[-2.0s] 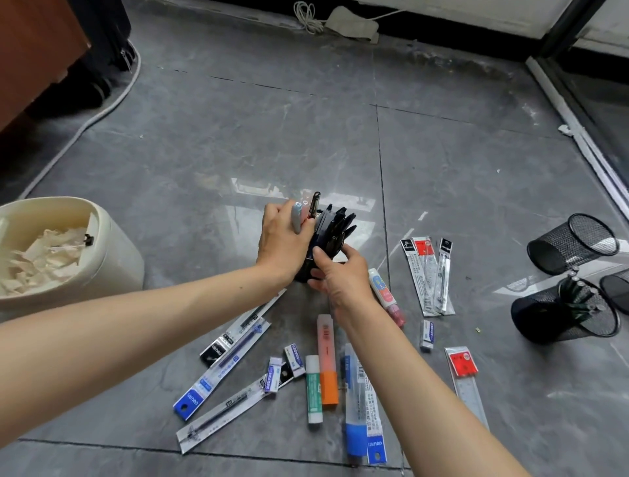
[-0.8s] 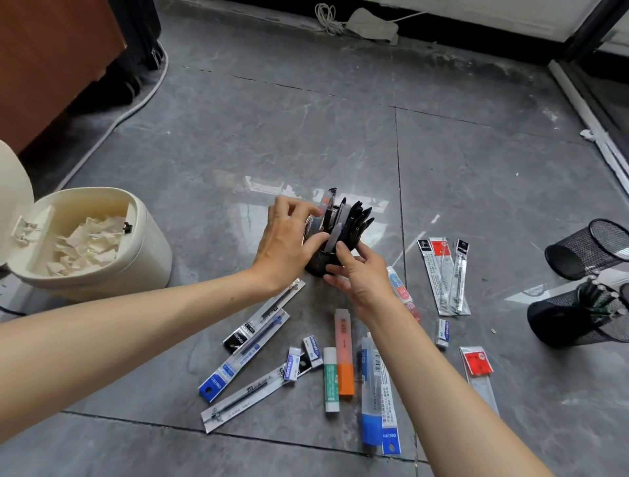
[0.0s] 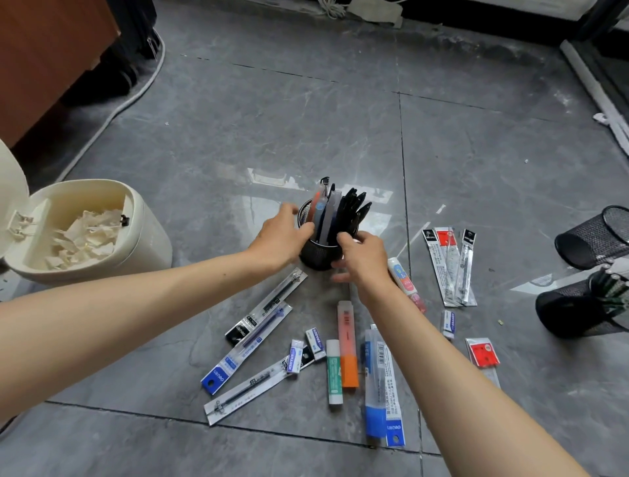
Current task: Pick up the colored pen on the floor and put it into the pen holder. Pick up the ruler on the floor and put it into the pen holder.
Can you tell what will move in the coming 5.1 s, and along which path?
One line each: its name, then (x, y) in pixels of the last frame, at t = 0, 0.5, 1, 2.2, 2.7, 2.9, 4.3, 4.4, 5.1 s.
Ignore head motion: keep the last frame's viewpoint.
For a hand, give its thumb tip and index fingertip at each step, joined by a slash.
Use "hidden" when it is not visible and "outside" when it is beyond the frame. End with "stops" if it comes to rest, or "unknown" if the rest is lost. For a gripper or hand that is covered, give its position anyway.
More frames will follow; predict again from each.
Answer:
black mesh pen holder: (595, 237) (595, 237) (595, 237) (564, 229) (471, 260) (426, 265) (327, 247) stops
black-label pen refill packet: (265, 307) (265, 307) (265, 307) (265, 307) (265, 307) (265, 307) (265, 307) (243, 324) (251, 290)
blue-label pen refill packet: (247, 348) (247, 348) (247, 348) (247, 348) (247, 348) (247, 348) (247, 348) (234, 357) (243, 289)
left hand: (310, 223)/(300, 215) (338, 229)/(341, 222) (456, 271)/(461, 258) (462, 259)/(468, 257) (462, 236)/(446, 238) (400, 256)/(402, 266) (224, 326)/(229, 312) (217, 342)/(216, 329) (241, 386)/(225, 362)
right hand: (338, 236)/(333, 234) (403, 226)/(392, 238) (524, 247)/(517, 248) (577, 245)/(578, 242) (460, 266)/(486, 271) (406, 287)/(436, 285) (258, 329)/(245, 298) (249, 344)/(238, 300) (248, 310)/(250, 286)

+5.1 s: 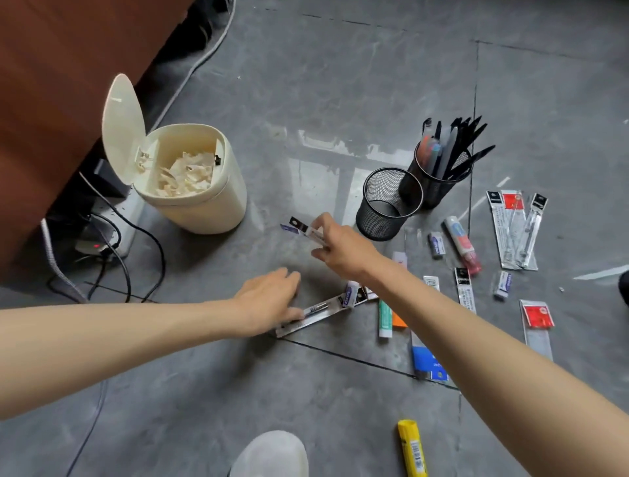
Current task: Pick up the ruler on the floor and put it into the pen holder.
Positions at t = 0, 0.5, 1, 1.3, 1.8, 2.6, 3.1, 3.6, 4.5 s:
black-label pen refill packet: (314, 234) (379, 251) (391, 270) (476, 283) (549, 260) (552, 258) (537, 273) (520, 294) (507, 311)
blue-label pen refill packet: (307, 233) (373, 246) (382, 264) (475, 276) hidden hidden hidden hidden hidden
black-label pen refill packet: (320, 312) (312, 282) (378, 283) hidden hidden hidden hidden hidden hidden
pair of black-label refill packets: (518, 230) (518, 230) (518, 230) (518, 230) (518, 230) (524, 207) (556, 211) (540, 287) hidden
left hand: (305, 311)/(292, 291) (319, 283)/(308, 281) (379, 282)/(389, 277) (441, 279)/(450, 285) (503, 231)/(486, 221) (543, 209)/(535, 196) (567, 229)/(566, 224) (553, 297)/(554, 294) (440, 327)/(444, 329)
right hand: (313, 249)/(315, 229) (349, 239)/(353, 253) (381, 243)/(377, 262) (465, 269)/(468, 285) (541, 265)/(543, 272) (536, 238)/(547, 258) (553, 242)/(539, 265) (548, 250)/(525, 261) (490, 305)/(507, 317)

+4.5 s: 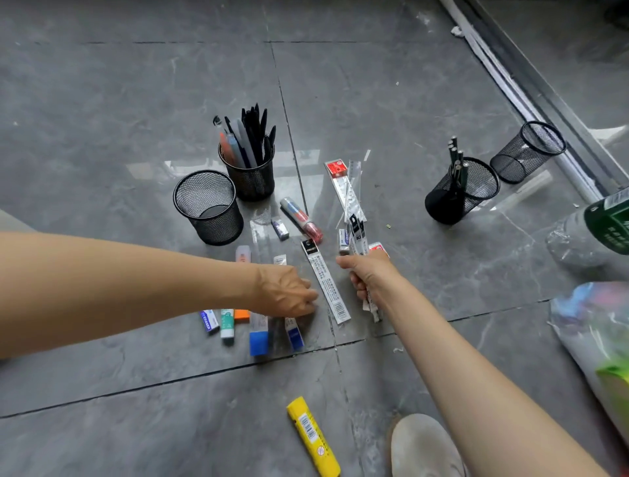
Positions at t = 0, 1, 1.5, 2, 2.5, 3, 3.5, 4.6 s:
black mesh pen holder: (209, 207) (209, 207) (209, 207) (209, 207) (204, 207) (202, 213) (199, 222) (184, 201)
black-label pen refill packet: (363, 261) (332, 260) (296, 240) (224, 205) (242, 151) (215, 153) (208, 160) (184, 163)
blue-label pen refill packet: (290, 310) (293, 261) (245, 225) (190, 197) hidden hidden hidden hidden
black-label pen refill packet: (325, 281) (304, 271) (290, 235) hidden hidden hidden hidden hidden
left hand: (299, 299)/(306, 300) (317, 235)/(300, 248) (267, 195)/(259, 212) (176, 158)/(177, 182) (190, 202)/(190, 208) (176, 201)/(192, 204) (176, 203)/(187, 208) (151, 191)/(165, 194)
right hand: (336, 262)/(347, 266) (297, 269)/(307, 264) (262, 208)/(244, 226) (167, 181)/(164, 193) (197, 127)/(199, 134) (154, 135)/(164, 149) (144, 127)/(143, 139) (199, 153)/(215, 134)

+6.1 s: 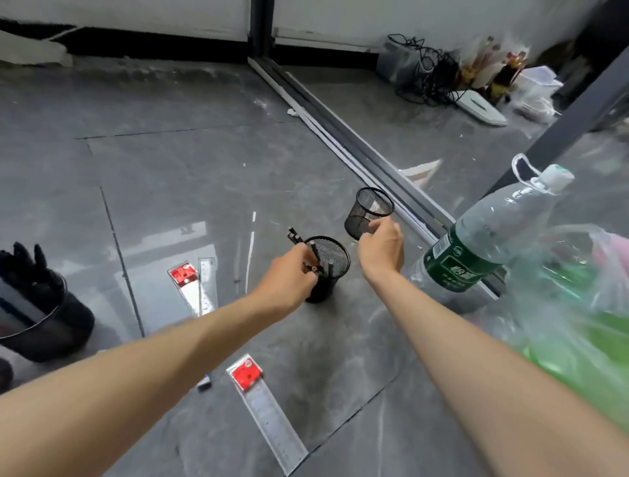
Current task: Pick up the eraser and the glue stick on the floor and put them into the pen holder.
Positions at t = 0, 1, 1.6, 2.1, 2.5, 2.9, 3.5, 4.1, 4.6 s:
black mesh pen holder: (368, 213) (375, 267) (307, 398) (275, 337) (257, 326) (276, 314) (283, 298) (285, 302) (285, 302)
transparent ruler: (207, 283) (207, 283) (207, 283) (207, 283) (207, 283) (210, 288) (206, 302) (258, 356) (268, 397)
left hand: (309, 273)/(315, 265) (249, 310)/(256, 290) (176, 424)/(194, 412) (162, 425)/(173, 414) (185, 335)/(199, 329) (219, 315)/(193, 306) (220, 323)/(223, 332) (253, 406)/(249, 414) (210, 336)/(190, 329)
right hand: (373, 234)/(373, 224) (376, 267)/(374, 263) (277, 393)/(277, 381) (291, 356)/(286, 351) (270, 389)/(253, 391) (295, 364)/(284, 356) (267, 330)/(257, 297) (248, 366)/(239, 382) (243, 419)/(272, 403)

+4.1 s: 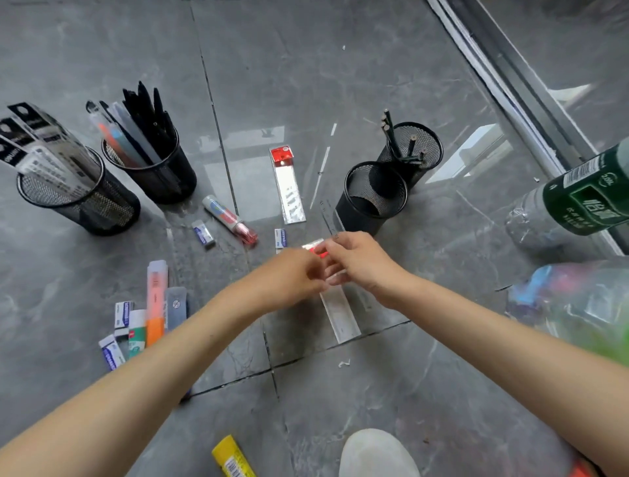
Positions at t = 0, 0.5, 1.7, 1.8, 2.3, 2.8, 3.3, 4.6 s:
clear ruler in red-label sleeve: (333, 295) (327, 286) (297, 270) (294, 277) (281, 285) (281, 287) (281, 270) (262, 299)
shiny ruler in red-label sleeve: (288, 185) (287, 181) (298, 271) (299, 277) (288, 284) (288, 285) (287, 268) (271, 293)
transparent ruler: (334, 241) (335, 280) hidden hidden hidden hidden hidden hidden
transparent ruler: hidden hidden (164, 276) (164, 276) (164, 276) (181, 263) (268, 284) (250, 319)
clear glue tube with blue cap: (177, 320) (177, 320) (177, 320) (177, 320) (177, 320) (177, 320) (177, 320) (71, 332)
pink tube with orange cap: (156, 303) (156, 303) (156, 303) (156, 303) (156, 303) (156, 303) (156, 303) (110, 342)
left hand: (324, 280)/(320, 286) (293, 213)/(276, 203) (270, 312)/(281, 303) (241, 302)/(254, 297) (178, 299)/(170, 290) (185, 279)/(179, 272) (275, 282)/(267, 292) (96, 324)/(125, 323)
right hand: (325, 245)/(316, 256) (312, 290)/(340, 284) (271, 266)/(273, 265) (280, 274)/(266, 265) (259, 277)/(250, 278) (257, 280)/(251, 280) (248, 259)/(255, 268) (235, 300)/(234, 300)

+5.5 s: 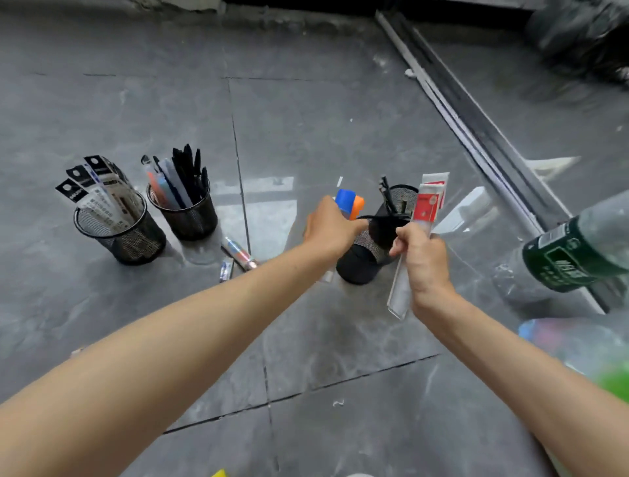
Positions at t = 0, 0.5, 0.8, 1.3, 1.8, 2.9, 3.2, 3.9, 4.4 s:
clear ruler in red-label sleeve: (417, 246) (420, 225) (392, 224) (382, 246) (387, 242) (387, 255) stops
shiny ruler in red-label sleeve: (415, 248) (419, 226) (391, 226) (381, 247) (386, 243) (386, 255) stops
clear glue tube with blue cap: (339, 221) (331, 240) (321, 248) (324, 244) (355, 226) (368, 265) (353, 264) stops
pink tube with orange cap: (349, 216) (344, 235) (335, 243) (337, 240) (368, 209) (372, 247) (369, 253) stops
pink and blue glue stick: (240, 256) (240, 256) (240, 256) (240, 256) (240, 256) (240, 256) (240, 256) (258, 266) (250, 462)
left hand: (368, 221)/(350, 215) (341, 246)/(340, 239) (333, 257)/(328, 247) (332, 249)/(327, 241) (374, 214)/(366, 209) (386, 236)/(371, 227) (349, 228)/(352, 232) (235, 276)/(242, 269) (251, 468)/(245, 446)
right hand: (396, 224)/(395, 248) (409, 204)/(388, 215) (377, 206)/(367, 217) (364, 238)/(366, 222) (366, 237)/(356, 234) (368, 262)/(374, 244) (394, 275)/(379, 262) (327, 330)/(332, 340) (288, 351)/(289, 359)

